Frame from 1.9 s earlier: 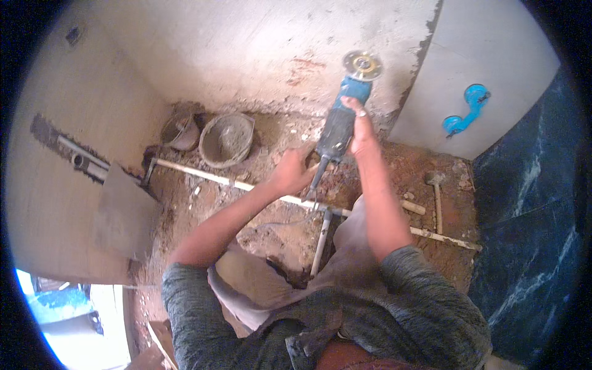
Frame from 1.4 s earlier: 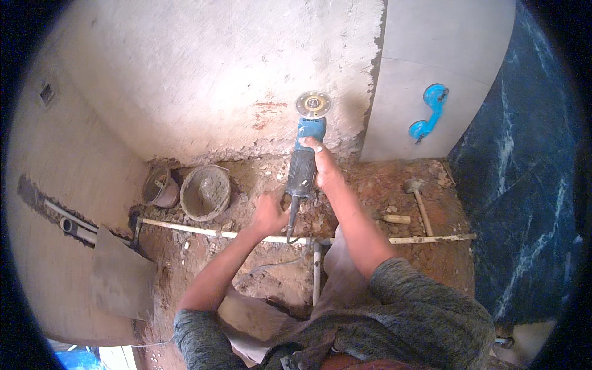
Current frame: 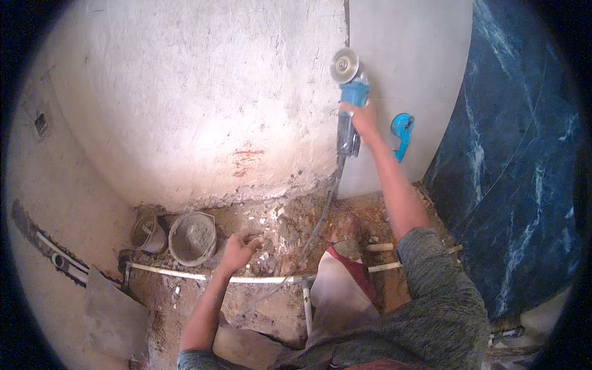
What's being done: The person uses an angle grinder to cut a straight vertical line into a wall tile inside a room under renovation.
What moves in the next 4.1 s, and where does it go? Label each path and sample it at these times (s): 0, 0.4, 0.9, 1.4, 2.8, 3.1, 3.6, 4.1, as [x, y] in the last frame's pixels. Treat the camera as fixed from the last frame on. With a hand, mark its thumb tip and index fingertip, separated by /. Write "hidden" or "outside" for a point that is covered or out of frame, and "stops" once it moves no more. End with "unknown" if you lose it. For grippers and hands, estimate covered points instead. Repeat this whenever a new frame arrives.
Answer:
blue angle grinder: [351, 104] [362, 48] [358, 40] [355, 56] stops
grey power cord: [312, 240] [316, 213] [310, 212] [321, 214] stops
left hand: [260, 240]/[259, 234] [279, 268]/[275, 265] [282, 260]/[276, 268] [283, 261]/[279, 269] [284, 261]/[277, 268] [282, 261]/[276, 268] [285, 259]/[279, 265] [285, 259]/[280, 264]
right hand: [342, 106]/[347, 103] [353, 48]/[363, 45] [347, 40]/[363, 35] [346, 56]/[361, 50] stops

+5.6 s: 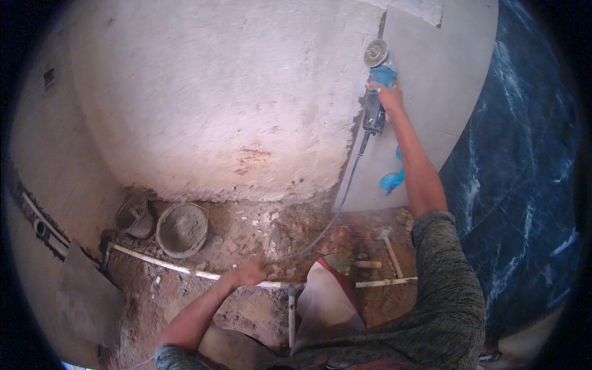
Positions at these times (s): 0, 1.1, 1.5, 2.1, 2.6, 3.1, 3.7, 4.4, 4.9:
blue angle grinder: [379, 89] [311, 112] [256, 172] [245, 198] stops
grey power cord: [319, 238] [274, 262] [254, 299] [259, 297] [264, 294] stops
left hand: [275, 268]/[271, 267] [284, 239]/[276, 218] [280, 245]/[266, 231] [269, 235]/[260, 233] [264, 240]/[258, 238] stops
right hand: [369, 85]/[373, 85] [309, 105]/[301, 113] [253, 164]/[250, 165] [238, 197]/[237, 198] [236, 202]/[235, 199] [238, 204]/[239, 202] stops

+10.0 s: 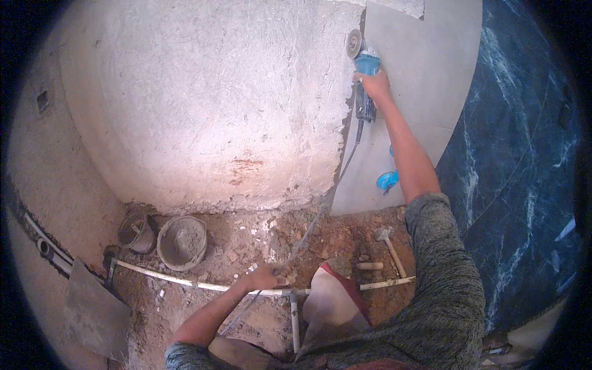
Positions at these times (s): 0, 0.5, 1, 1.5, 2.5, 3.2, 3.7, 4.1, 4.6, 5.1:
blue angle grinder: [366, 77] [365, 75] [365, 73] [365, 76] [364, 87] [363, 92] [361, 98] [363, 103] [361, 109] [359, 115]
grey power cord: [310, 229] [314, 226] [316, 226] [319, 227] [322, 234] [325, 235] [325, 237] [327, 239] [326, 243] [325, 247]
left hand: [289, 281]/[285, 275] [286, 271]/[282, 278] stops
right hand: [358, 77]/[367, 76] [356, 76]/[371, 72] [357, 74]/[369, 70] [357, 75]/[370, 72] [355, 87]/[367, 83] [355, 94]/[367, 88] [354, 99]/[366, 94] [355, 103]/[366, 98] [354, 109]/[366, 102] [353, 116]/[364, 111]

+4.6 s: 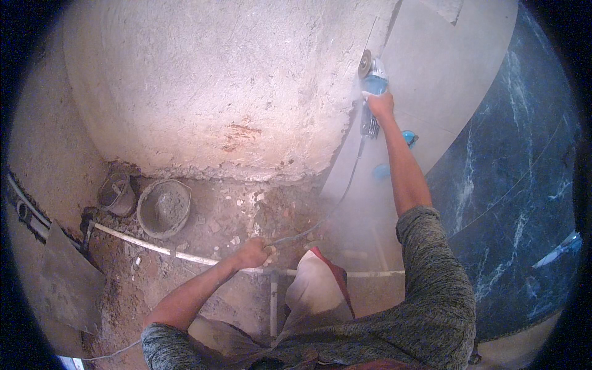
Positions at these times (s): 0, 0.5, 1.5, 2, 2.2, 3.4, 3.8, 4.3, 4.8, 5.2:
blue angle grinder: [373, 94] [370, 100] [366, 108] [368, 109] [368, 109] [364, 121] [361, 125] [359, 130] [354, 136] [354, 141]
grey power cord: [317, 225] [316, 229] [311, 238] [313, 239] [313, 238] [306, 246] [305, 246] stops
right hand: [366, 93]/[379, 89] [364, 100]/[375, 97] [359, 109]/[370, 106] [358, 111]/[372, 107] [359, 111]/[372, 107] [354, 123]/[366, 119] [353, 128]/[366, 126] [348, 132]/[360, 131] [347, 137]/[359, 135] [344, 143]/[356, 139]

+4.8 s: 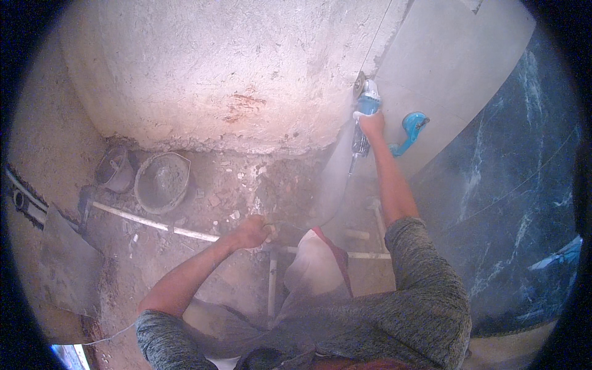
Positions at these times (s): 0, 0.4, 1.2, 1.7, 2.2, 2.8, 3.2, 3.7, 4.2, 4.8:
blue angle grinder: [365, 113] [365, 118] [360, 126] [358, 130] [355, 136] [350, 142] [349, 146] [346, 152] [346, 156] [341, 161]
grey power cord: [305, 227] [305, 227] [303, 230] [301, 231] [300, 233] [298, 233] stops
left hand: [272, 228]/[274, 234] [271, 229]/[273, 232] [268, 230]/[274, 227] [271, 232]/[276, 229] [277, 229]/[278, 228] [271, 232]/[272, 230] [269, 234]/[269, 233] [267, 235]/[266, 235] [267, 233]/[261, 238] [268, 233]/[266, 234]
right hand: [358, 114]/[370, 112] [355, 119]/[367, 116] [351, 127]/[360, 127] [349, 131]/[358, 130] [349, 137]/[358, 135] [340, 144]/[354, 141] [342, 147]/[349, 147] [340, 153]/[348, 152] [337, 156]/[348, 154] [333, 161]/[343, 161]

